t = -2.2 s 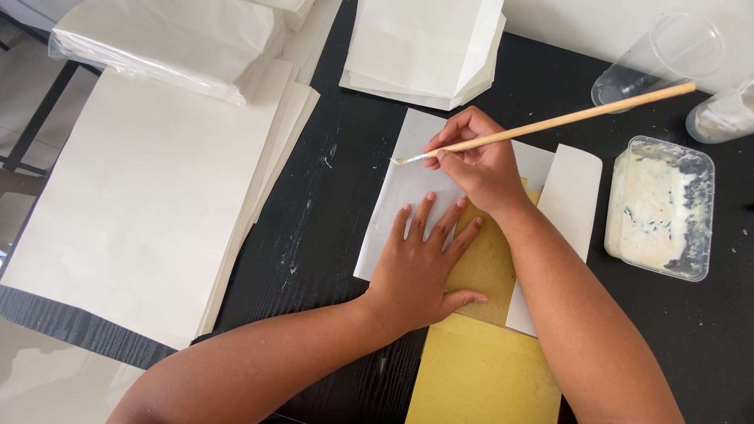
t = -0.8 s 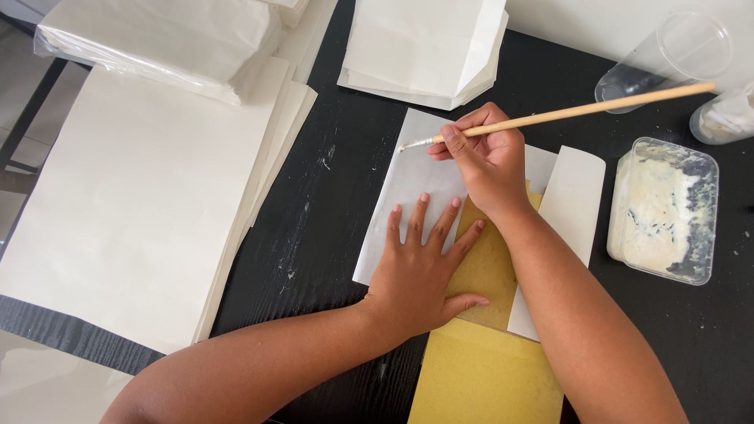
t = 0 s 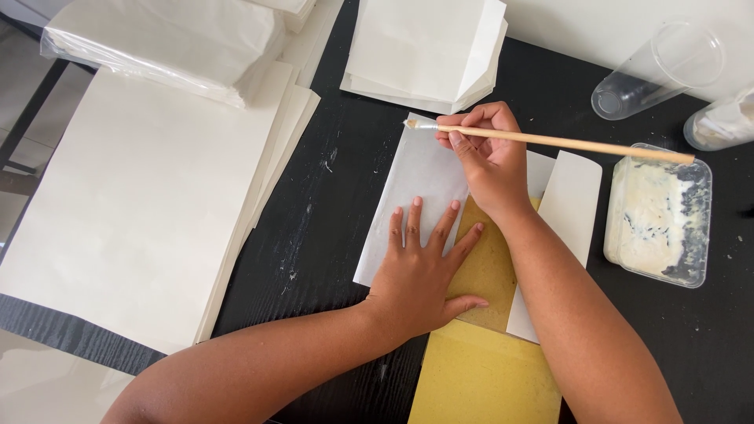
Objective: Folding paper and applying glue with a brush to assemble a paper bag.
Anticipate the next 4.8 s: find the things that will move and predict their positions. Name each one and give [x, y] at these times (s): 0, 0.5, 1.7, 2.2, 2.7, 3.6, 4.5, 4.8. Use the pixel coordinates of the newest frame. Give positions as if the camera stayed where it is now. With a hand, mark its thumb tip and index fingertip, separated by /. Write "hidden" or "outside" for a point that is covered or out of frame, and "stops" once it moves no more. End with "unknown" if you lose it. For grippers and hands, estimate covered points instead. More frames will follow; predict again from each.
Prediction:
long wooden glue brush: [549, 140] [552, 138] [549, 134] [545, 139] [539, 139] [551, 209] outside outside
left hand: [486, 306]/[481, 224] [487, 305]/[481, 225] [487, 307]/[482, 225] [487, 306]/[480, 225] [488, 306]/[482, 224] [482, 302]/[464, 225] [478, 283]/[472, 236] [474, 281]/[471, 239]
right hand: [451, 131]/[464, 128] [446, 134]/[458, 133] [452, 127]/[457, 125] [451, 131]/[460, 132] [441, 146]/[446, 146] [418, 196]/[432, 167] [728, 233]/[731, 239] [706, 232]/[719, 231]

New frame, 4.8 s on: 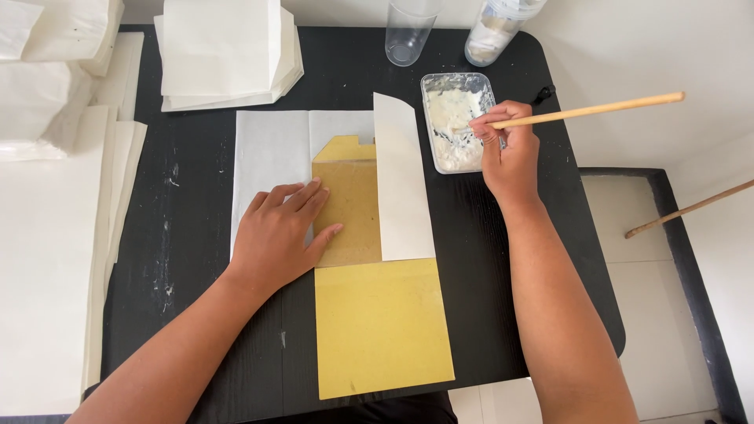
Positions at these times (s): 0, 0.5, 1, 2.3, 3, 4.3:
long wooden glue brush: [571, 113] [591, 79] [585, 84] [565, 61] [585, 90] [311, 41]
left hand: [338, 226]/[326, 194] [335, 228]/[325, 193] [335, 227]/[326, 192] [336, 224]/[328, 190] [336, 224]/[328, 188] [348, 226]/[324, 172]
right hand: [481, 118]/[491, 114] [514, 106]/[515, 101] [506, 111]/[508, 107] [487, 111]/[496, 112] [522, 103]/[523, 107] [254, 108]/[258, 96]

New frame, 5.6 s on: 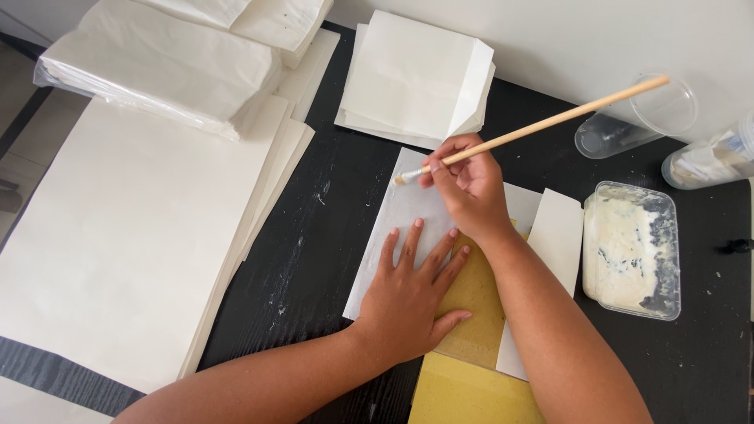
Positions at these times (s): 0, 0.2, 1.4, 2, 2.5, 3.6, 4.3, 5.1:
long wooden glue brush: [531, 128] [547, 146] [532, 172] [546, 167] [544, 164] [684, 270] outside [658, 271]
right hand: [432, 162]/[438, 159] [441, 150]/[446, 151] [438, 153]/[435, 153] [440, 157]/[441, 156] [442, 158]/[444, 157] [536, 196]/[522, 173] [745, 255]/[746, 200] [596, 234]/[652, 192]

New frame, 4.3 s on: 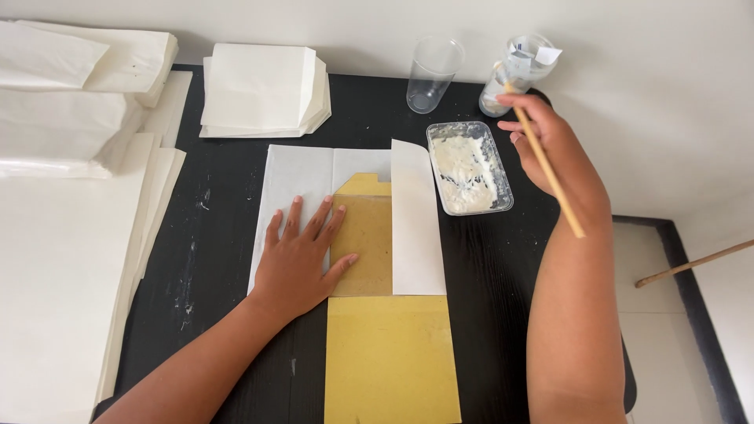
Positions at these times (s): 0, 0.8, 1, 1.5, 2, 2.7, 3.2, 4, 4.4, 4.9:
long wooden glue brush: [542, 157] [488, 174] [488, 173] [494, 175] stops
white paper bag sheet: [349, 218] [349, 218] [349, 218] [349, 218] [349, 218] [349, 218] [353, 214] [347, 216] [353, 216] [369, 215]
left hand: [357, 258]/[343, 209] [356, 256]/[344, 208] [356, 256]/[343, 207] [354, 257]/[340, 205] [348, 250]/[334, 205] [338, 215]/[325, 193] [337, 164]/[324, 146] [321, 136]/[265, 141] [275, 256]/[276, 223] [332, 275]/[325, 250]
right hand: [519, 137]/[499, 99] [434, 161]/[468, 120] [433, 162]/[465, 123] [452, 151]/[474, 107] [400, 227]/[400, 190] [394, 224]/[406, 191] [391, 227]/[406, 193] [394, 227]/[407, 188] [390, 223]/[405, 188] [393, 215]/[402, 182]

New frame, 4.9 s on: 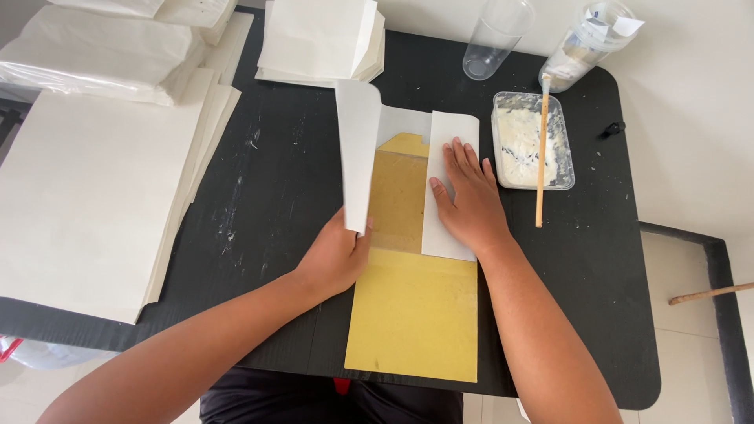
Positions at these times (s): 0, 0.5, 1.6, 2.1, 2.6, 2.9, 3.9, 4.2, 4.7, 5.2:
white paper bag sheet: [406, 177] [424, 176] [426, 179] stops
left hand: [364, 228]/[360, 205] [382, 229]/[399, 183] [443, 265]/[440, 214] [434, 275]/[436, 230] [433, 184]/[446, 153] [442, 147]/[445, 124] [426, 251]/[433, 213] [442, 164]/[448, 137] [439, 211]/[449, 174] [422, 217]/[438, 190]
right hand: [431, 179]/[444, 148] [446, 177]/[445, 148] [451, 180]/[451, 146] stops

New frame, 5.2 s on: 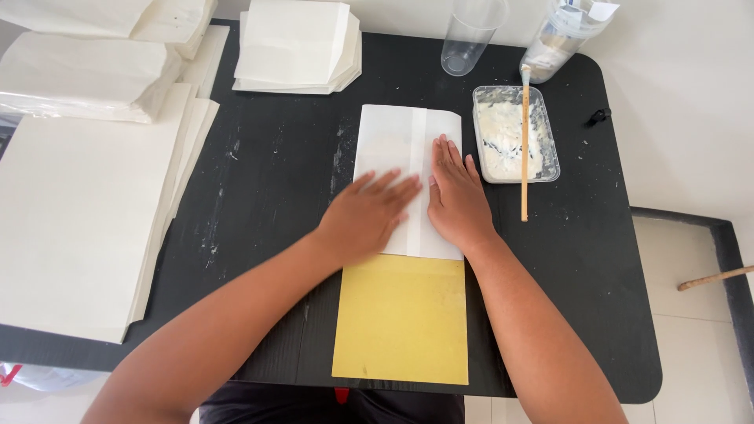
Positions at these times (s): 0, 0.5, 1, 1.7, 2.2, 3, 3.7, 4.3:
left hand: [405, 217]/[420, 188] [424, 140]/[430, 118] [438, 164]/[433, 119] [438, 172]/[428, 110] [416, 222]/[420, 175] [435, 166]/[433, 125] [396, 257]/[420, 235] [431, 158]/[430, 115]
right hand: [434, 178]/[434, 143] [412, 185]/[436, 146] [392, 240]/[433, 177] [401, 252]/[437, 187] [403, 247]/[436, 188] [404, 251]/[435, 188] [437, 219]/[435, 188] [435, 223]/[436, 185]

